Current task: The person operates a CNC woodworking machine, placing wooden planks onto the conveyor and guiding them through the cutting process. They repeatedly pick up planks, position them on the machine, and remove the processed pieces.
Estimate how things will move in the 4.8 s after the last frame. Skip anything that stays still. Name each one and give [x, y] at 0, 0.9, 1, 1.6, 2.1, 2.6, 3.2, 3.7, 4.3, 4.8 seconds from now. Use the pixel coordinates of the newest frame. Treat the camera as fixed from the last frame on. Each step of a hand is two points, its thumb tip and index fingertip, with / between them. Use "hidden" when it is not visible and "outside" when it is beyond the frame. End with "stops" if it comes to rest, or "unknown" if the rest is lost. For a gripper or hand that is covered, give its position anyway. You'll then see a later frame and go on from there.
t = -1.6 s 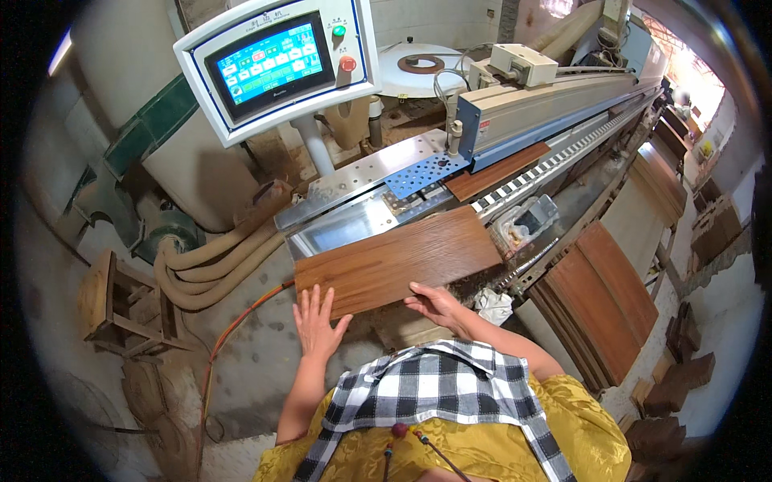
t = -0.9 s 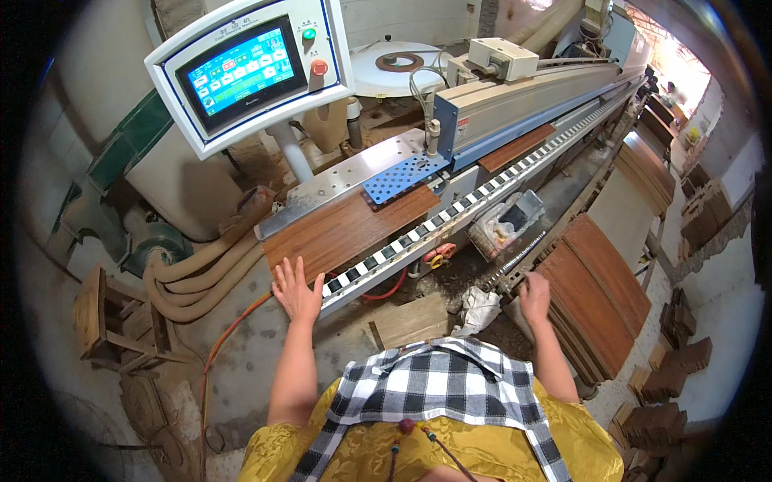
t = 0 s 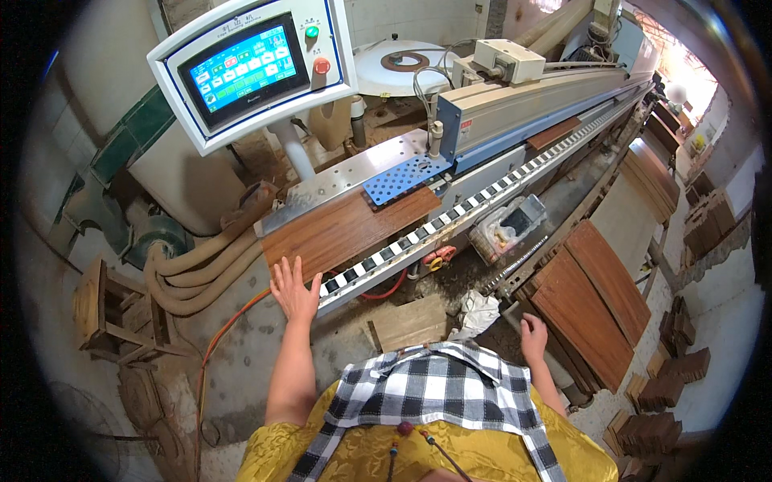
brown wooden plank: [347, 231] [340, 233] [341, 232] [366, 220] [399, 211] [555, 136] stops
brown wooden plank: [581, 316] [572, 321] [572, 322] [571, 320] [569, 320] [503, 289] [361, 266] [344, 234] stops
left hand: [317, 277]/[295, 259] [296, 289]/[278, 273] [295, 290]/[278, 274] [311, 279]/[290, 263] [347, 257]/[326, 240] [363, 293]/[346, 266] [325, 312]/[302, 288] [321, 274]/[294, 259] stops
right hand: [526, 319]/[525, 314] [565, 331]/[547, 335] [566, 333]/[549, 337] [583, 351]/[570, 350] [584, 351]/[576, 352] [537, 325]/[533, 323] [404, 284]/[404, 286] [509, 290]/[510, 275] [535, 300]/[532, 281] [563, 325]/[551, 328]

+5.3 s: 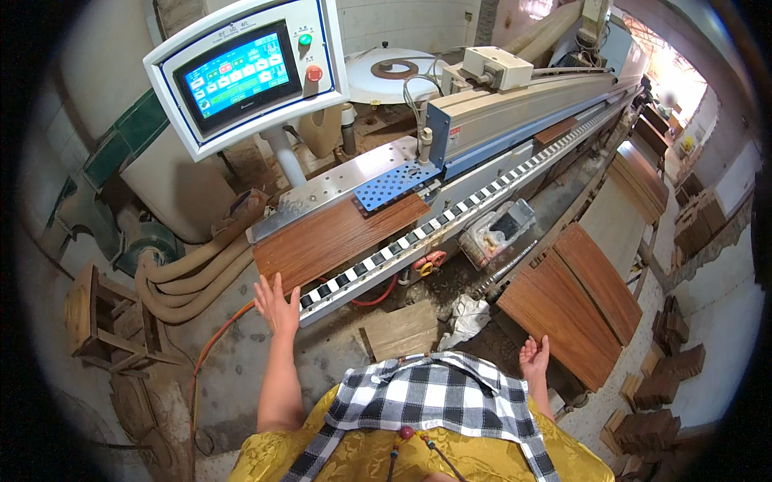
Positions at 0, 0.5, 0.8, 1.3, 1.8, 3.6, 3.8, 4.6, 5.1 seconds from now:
brown wooden plank: [338, 239] [337, 239] [338, 238] [358, 229] [401, 210] [517, 148] stops
brown wooden plank: [561, 325] [560, 325] [561, 321] [559, 321] [558, 323] hidden [326, 240] [330, 236] [349, 234]
left hand: [296, 290]/[275, 275] [292, 293]/[271, 278] [291, 293]/[269, 277] [315, 278]/[290, 259] [349, 267]/[328, 244] unknown
right hand: [549, 334]/[533, 337] [551, 337]/[537, 341] [557, 339]/[544, 342] [575, 354]/[562, 354] [572, 357]/[567, 355] unknown

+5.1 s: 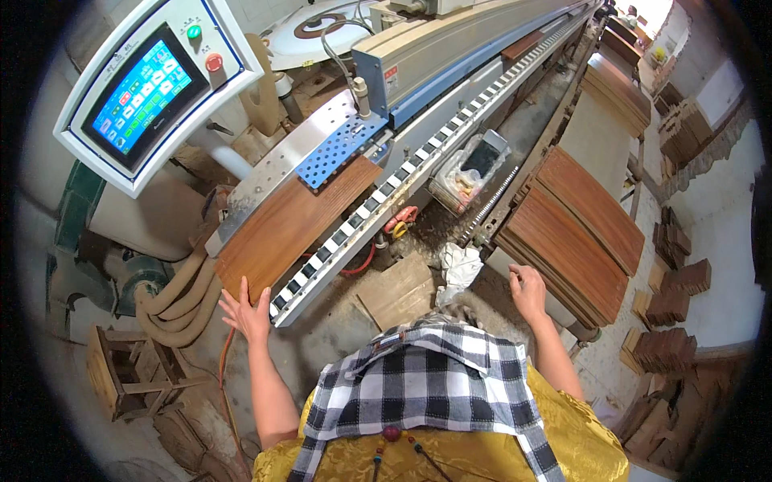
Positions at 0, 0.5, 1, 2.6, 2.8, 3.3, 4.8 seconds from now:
brown wooden plank: [293, 227] [311, 208] [319, 202] [425, 113] stops
brown wooden plank: [567, 251] [575, 251] [582, 252] [383, 252] [313, 269] [264, 247] hidden
left hand: [267, 292]/[242, 279] [282, 268]/[253, 256] [290, 260]/[262, 248] [335, 307]/[308, 275] [309, 319]/[283, 296] [277, 284]/[253, 270] unknown
right hand: [514, 274]/[514, 269] [515, 245]/[514, 235] [510, 253]/[504, 235] [438, 255]/[438, 255] [367, 260]/[365, 260] [417, 277]/[422, 292] [500, 262]/[500, 256]

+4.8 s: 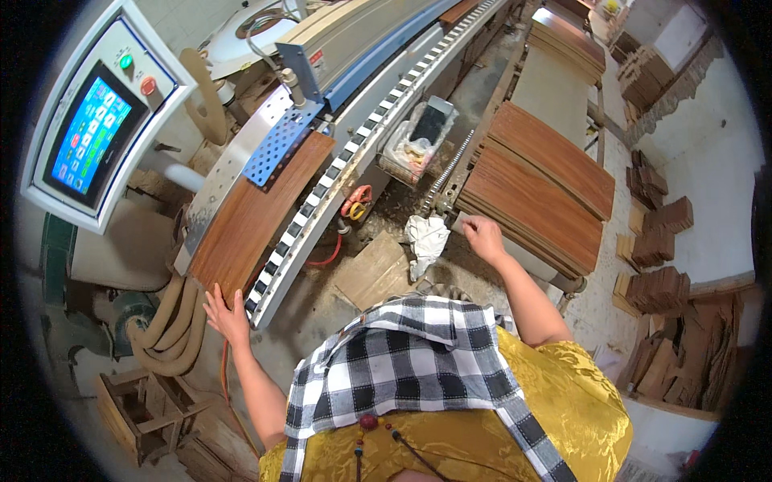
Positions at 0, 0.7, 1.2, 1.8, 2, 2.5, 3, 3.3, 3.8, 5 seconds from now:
brown wooden plank: hidden [241, 205] [263, 180] [359, 65] stops
brown wooden plank: [534, 210] [537, 206] [535, 206] [524, 217] [505, 221] [324, 241] [244, 252] [239, 238] stops
right hand: [465, 227]/[464, 220] [477, 208]/[467, 192] [530, 226]/[517, 234] [543, 247]/[538, 246] [523, 249]/[521, 245] [357, 244]/[357, 246] [347, 250]/[339, 244] [449, 213]/[444, 198] [478, 197]/[470, 184] [513, 234]/[499, 242]

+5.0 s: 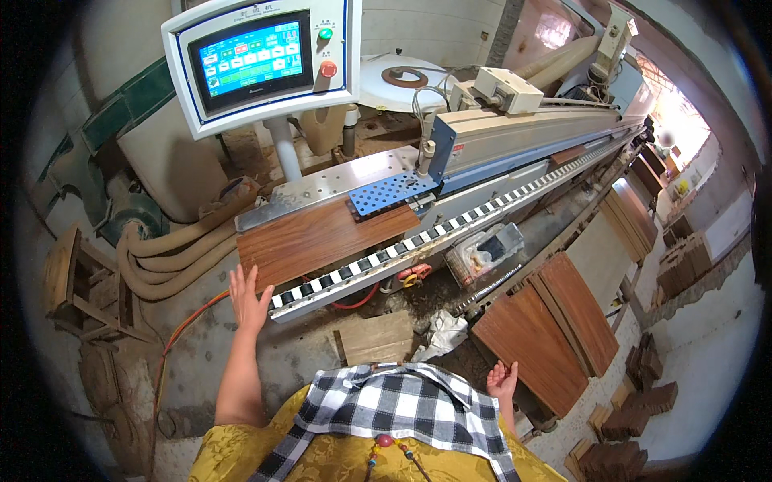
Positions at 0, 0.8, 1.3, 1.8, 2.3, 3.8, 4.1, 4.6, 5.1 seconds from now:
brown wooden plank: [324, 239] [347, 232] [385, 217] [565, 164] stops
brown wooden plank: [532, 347] [531, 349] [530, 350] [466, 310] [348, 277] hidden hidden [327, 241] [330, 239]
left hand: [269, 288]/[253, 267] [282, 283]/[265, 262] [332, 264]/[316, 241] [342, 311]/[329, 279] [294, 327]/[276, 297] unknown
right hand: [518, 361]/[503, 363] [542, 378]/[525, 379] [543, 381]/[535, 380] [499, 342]/[495, 339] [383, 299]/[378, 300] [461, 416]/[460, 421] [462, 417]/[460, 423] [483, 382]/[483, 384] [501, 320]/[500, 308]

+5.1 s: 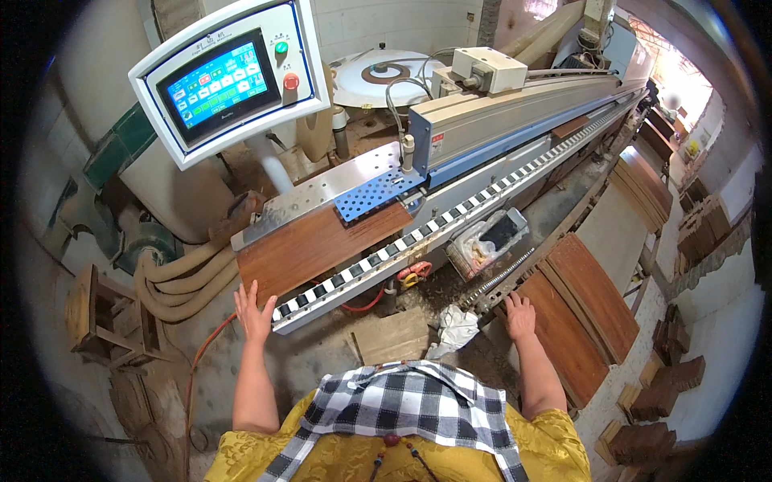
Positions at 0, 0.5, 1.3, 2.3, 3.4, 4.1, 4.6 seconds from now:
brown wooden plank: [321, 248] [326, 233] [513, 141] stops
brown wooden plank: [561, 337] [557, 340] [543, 346] [358, 284] hidden hidden [319, 248]
left hand: [272, 299]/[253, 282] [295, 288]/[272, 273] [322, 271]/[305, 258] [312, 338]/[294, 309] unknown
right hand: [511, 311]/[508, 298] [497, 350]/[500, 337] [546, 372]/[537, 373] [387, 305]/[385, 305] [512, 311]/[509, 295] [524, 347]/[513, 352] [525, 353]/[512, 358]

